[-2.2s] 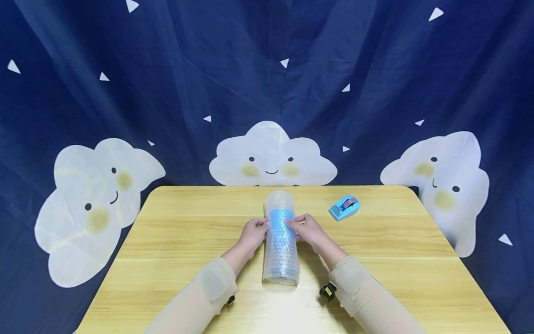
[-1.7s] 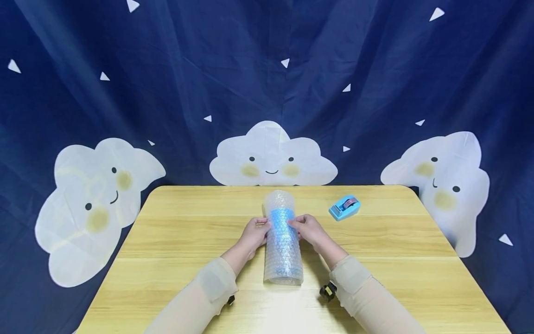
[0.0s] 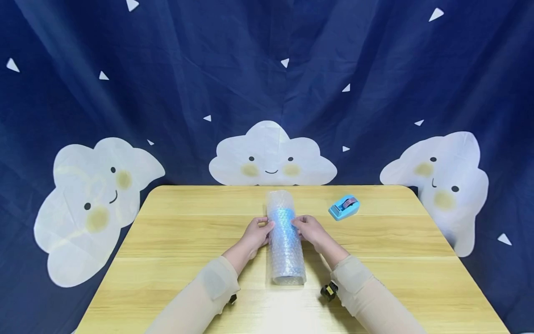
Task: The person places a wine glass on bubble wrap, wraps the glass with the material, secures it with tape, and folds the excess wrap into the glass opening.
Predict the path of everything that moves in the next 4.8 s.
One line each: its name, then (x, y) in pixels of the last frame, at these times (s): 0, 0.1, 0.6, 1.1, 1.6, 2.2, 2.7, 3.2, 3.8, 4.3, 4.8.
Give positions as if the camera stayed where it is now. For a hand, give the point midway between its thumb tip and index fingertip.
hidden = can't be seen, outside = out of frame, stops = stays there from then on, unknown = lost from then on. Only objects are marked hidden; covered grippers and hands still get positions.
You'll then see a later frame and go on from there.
right hand: (293, 222) (294, 220) (291, 223) (291, 224) (291, 222) (291, 223) (291, 224) (291, 222) (292, 220) (293, 220) (318, 209)

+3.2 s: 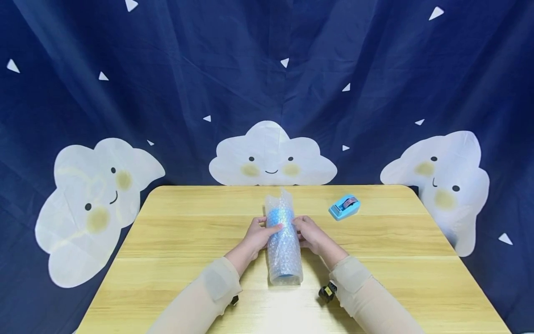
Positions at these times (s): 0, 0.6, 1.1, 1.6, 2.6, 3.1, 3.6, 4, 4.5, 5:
right hand: (291, 222) (293, 220) (293, 220) (319, 209) (347, 208) (345, 206) (348, 210) (348, 208) (348, 206) (346, 201)

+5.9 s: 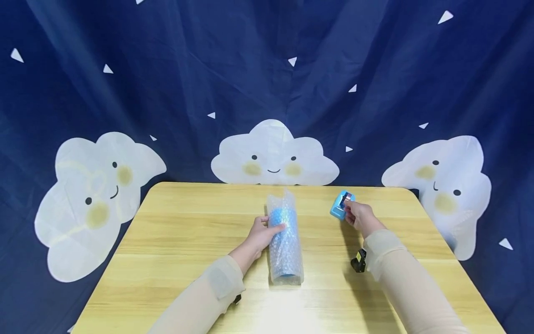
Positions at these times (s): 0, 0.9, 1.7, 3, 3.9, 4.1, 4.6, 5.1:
right hand: (344, 205) (343, 208) (346, 213) (346, 214) (349, 221) (348, 220) (346, 219) (347, 213)

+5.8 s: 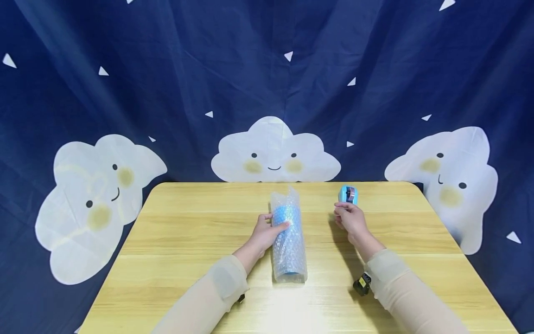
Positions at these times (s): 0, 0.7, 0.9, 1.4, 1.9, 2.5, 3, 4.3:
strip of clear tape: (337, 208) (324, 208) (319, 208) (307, 208) (301, 206) (295, 207) (291, 209) (288, 212)
right hand: (336, 208) (320, 209) (315, 208) (305, 208) (300, 207) (293, 207) (290, 209) (285, 216)

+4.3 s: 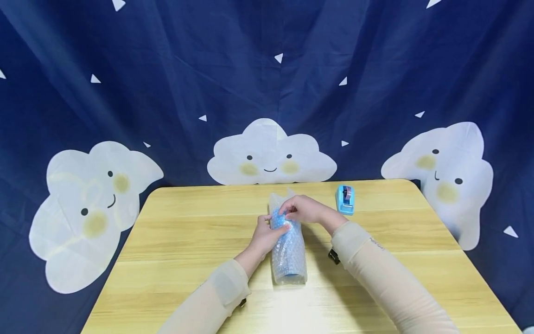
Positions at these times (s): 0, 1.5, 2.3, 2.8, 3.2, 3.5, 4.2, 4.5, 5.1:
right hand: (282, 217) (289, 217) (293, 210) (292, 215) stops

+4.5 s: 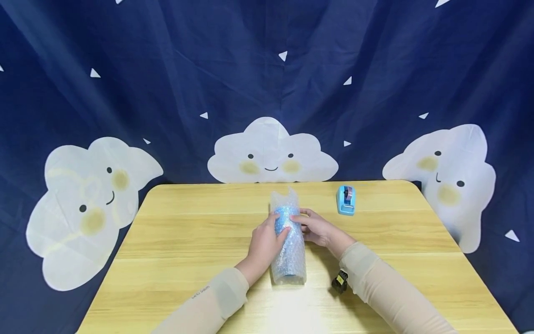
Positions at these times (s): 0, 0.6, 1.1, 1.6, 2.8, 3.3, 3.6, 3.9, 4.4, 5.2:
blue glass in bubble wrap: (288, 238) (288, 237) (287, 237) (287, 237) (288, 226) (289, 220) (289, 216) (289, 213) (289, 207) (289, 208)
left hand: (283, 221) (281, 221) (276, 217) (274, 218) (276, 205) (277, 199) (277, 198) (277, 198) (277, 196) (275, 201)
right hand: (292, 215) (293, 216) (291, 222) (292, 221) (296, 210) (297, 202) stops

